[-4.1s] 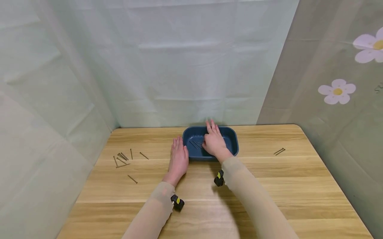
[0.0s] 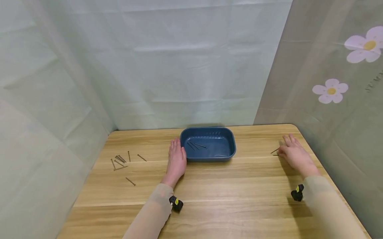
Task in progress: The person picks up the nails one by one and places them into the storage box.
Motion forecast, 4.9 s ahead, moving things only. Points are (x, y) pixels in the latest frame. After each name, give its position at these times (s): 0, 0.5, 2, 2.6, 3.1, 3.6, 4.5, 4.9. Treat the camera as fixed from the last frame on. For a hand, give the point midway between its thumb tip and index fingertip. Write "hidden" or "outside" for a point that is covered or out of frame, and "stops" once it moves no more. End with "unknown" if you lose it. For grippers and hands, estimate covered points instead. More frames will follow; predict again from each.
dark metal nail: (276, 155) (276, 154) (274, 154) (265, 152) (252, 150) (242, 147) (229, 142) (222, 141)
right hand: (274, 155) (275, 155) (273, 157) (264, 155) (251, 153) (241, 150) (226, 146) (221, 145)

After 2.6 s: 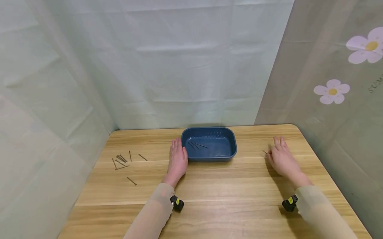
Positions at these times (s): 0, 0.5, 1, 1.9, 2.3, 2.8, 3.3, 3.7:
dark metal nail: (266, 153) (253, 151) (243, 147) (230, 142) (224, 141) (217, 141) (214, 140) (212, 140)
right hand: (265, 155) (252, 153) (242, 150) (227, 146) (222, 145) (215, 145) (212, 145) (210, 145)

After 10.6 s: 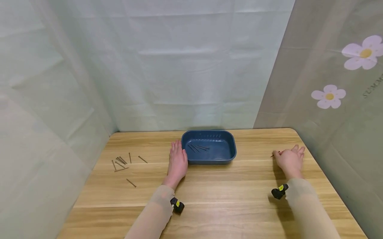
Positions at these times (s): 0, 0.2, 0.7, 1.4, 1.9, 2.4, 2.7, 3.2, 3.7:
dark metal nail: (275, 154) (276, 155) (276, 153) (274, 152) (275, 152) (271, 153) (255, 143) (226, 141) (203, 149)
right hand: (272, 156) (273, 155) (276, 156) (274, 154) (274, 155) (271, 155) (254, 148) (225, 145) (201, 151)

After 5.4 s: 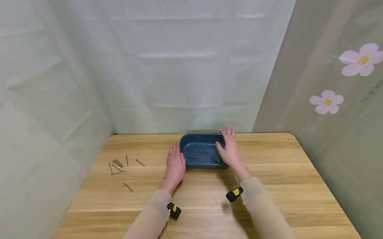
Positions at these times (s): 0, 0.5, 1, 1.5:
right hand: (211, 136) (225, 148) (227, 150) (226, 151)

